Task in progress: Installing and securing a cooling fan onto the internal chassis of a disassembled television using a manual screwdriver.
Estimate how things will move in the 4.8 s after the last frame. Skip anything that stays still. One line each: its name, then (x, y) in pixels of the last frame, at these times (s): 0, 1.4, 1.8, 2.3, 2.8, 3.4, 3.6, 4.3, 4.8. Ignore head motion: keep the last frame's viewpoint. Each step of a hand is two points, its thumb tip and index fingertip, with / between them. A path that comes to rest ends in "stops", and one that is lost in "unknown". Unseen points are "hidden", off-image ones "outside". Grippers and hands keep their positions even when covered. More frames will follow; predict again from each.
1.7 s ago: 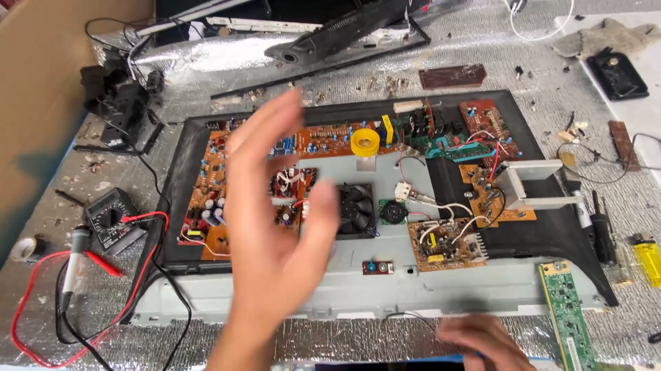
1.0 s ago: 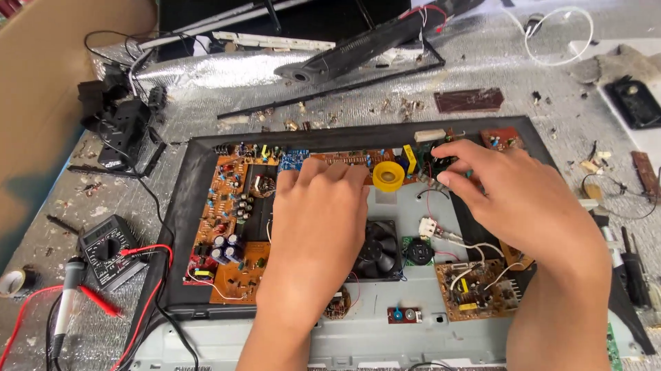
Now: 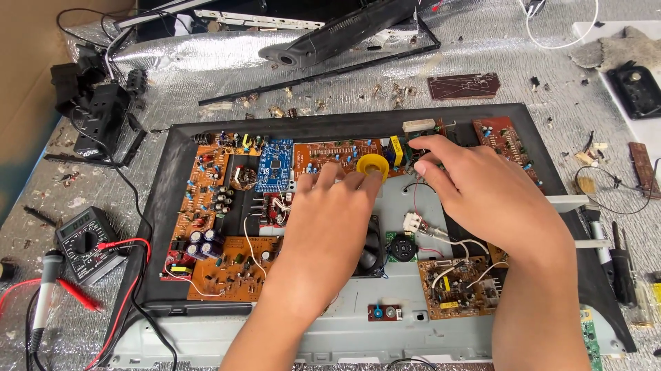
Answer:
left hand: (342, 214)/(371, 177) (333, 202)/(360, 167) (333, 199)/(355, 137) (333, 207)/(357, 132) (341, 211)/(365, 135) (344, 210)/(368, 138) (346, 208)/(370, 139) (328, 165)/(349, 143) (355, 170)/(376, 144)
right hand: (425, 166)/(417, 146) (426, 164)/(415, 151) (398, 172)/(390, 141) (396, 175)/(392, 131) (395, 174)/(389, 132) (399, 177)/(390, 133) (401, 176)/(391, 132) (482, 145)/(461, 95) (514, 139)/(483, 90)

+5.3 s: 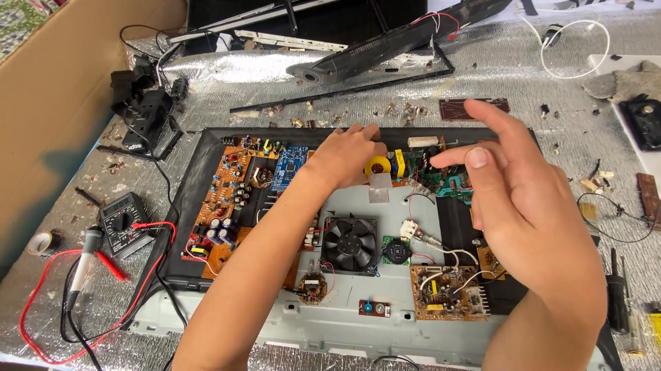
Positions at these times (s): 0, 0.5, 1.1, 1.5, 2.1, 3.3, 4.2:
left hand: (366, 180)/(384, 155) (364, 184)/(378, 151) (377, 204)/(400, 145) (370, 200)/(395, 154) (368, 197)/(381, 164) (374, 201)/(385, 170) (312, 168)/(305, 222)
right hand: (477, 151)/(467, 106) (473, 151)/(464, 105) (473, 150)/(471, 102) (474, 150)/(470, 101) (473, 150)/(472, 99) (465, 152)/(471, 101) (607, 134)/(557, 211)

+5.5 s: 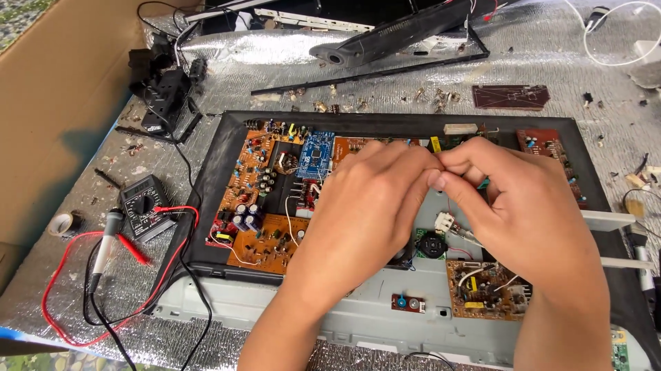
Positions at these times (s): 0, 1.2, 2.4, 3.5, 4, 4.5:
left hand: (431, 173)/(427, 180) (413, 160)/(408, 166) (380, 155)/(394, 161) (375, 148)/(383, 161) (376, 147)/(384, 160) (373, 149)/(378, 163)
right hand: (436, 177)/(455, 182) (395, 228)/(405, 237) (373, 232)/(422, 262) (373, 227)/(412, 256) (369, 236)/(415, 262) (368, 236)/(418, 263)

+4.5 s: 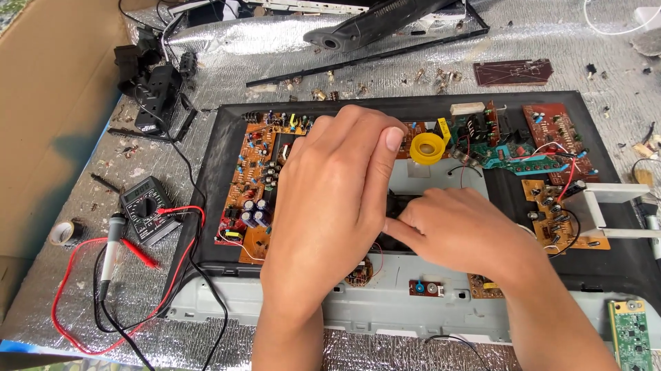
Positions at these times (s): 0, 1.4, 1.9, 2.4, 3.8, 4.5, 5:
clear screwdriver with brass cap: outside outside outside outside outside outside (472, 221)
left hand: (391, 134)/(394, 150) (388, 132)/(392, 146) (391, 132)/(394, 147) (395, 130)/(400, 140) (324, 127)/(334, 176) (343, 137)/(374, 191) (402, 127)/(402, 146)
right hand: (379, 225)/(431, 250) (381, 220)/(427, 247) (388, 217)/(440, 247) (384, 211)/(429, 240) outside outside (509, 204)/(502, 203)

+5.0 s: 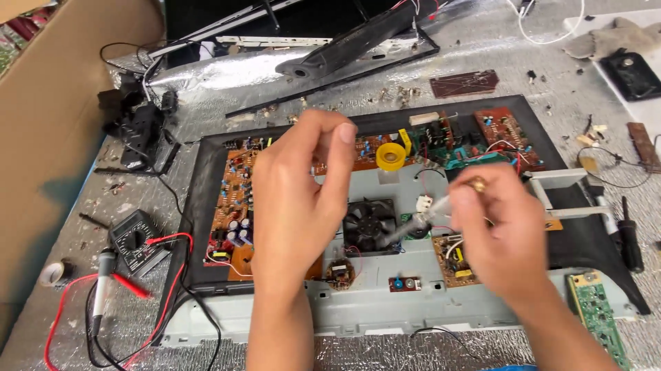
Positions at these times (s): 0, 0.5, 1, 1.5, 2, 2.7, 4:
clear screwdriver with brass cap: (434, 211) (387, 195) (381, 208) (389, 206) (388, 208) (393, 210) (397, 197)
left hand: (343, 131)/(351, 147) (335, 127)/(345, 146) (342, 131)/(347, 151) (336, 132)/(343, 152) (336, 135)/(340, 156) (334, 133)/(339, 156) (328, 133)/(337, 157)
right hand: (458, 191)/(452, 191) (388, 189)/(393, 180) (370, 210)/(376, 206) (379, 208)/(385, 204) (378, 210)/(384, 208) (385, 210)/(391, 214) (384, 204)/(396, 206)

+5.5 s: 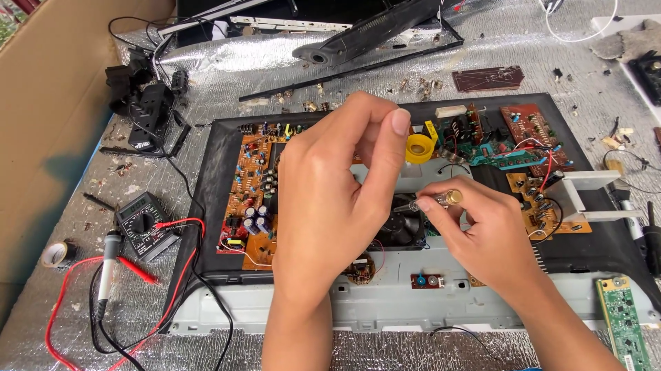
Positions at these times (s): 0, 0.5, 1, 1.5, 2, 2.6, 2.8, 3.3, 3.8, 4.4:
clear screwdriver with brass cap: (428, 203) (430, 206) (429, 206) (430, 197) (451, 198) (432, 201) (429, 202) (438, 199) (427, 203) (429, 201)
right hand: (424, 203)/(424, 205) (416, 210)/(418, 209) (421, 207)/(423, 213) (417, 200)/(423, 200) (455, 191)/(451, 196) (424, 200)/(428, 203) (421, 203)/(424, 204) (426, 200)/(433, 206) (420, 205)/(420, 210) (423, 205)/(422, 207)

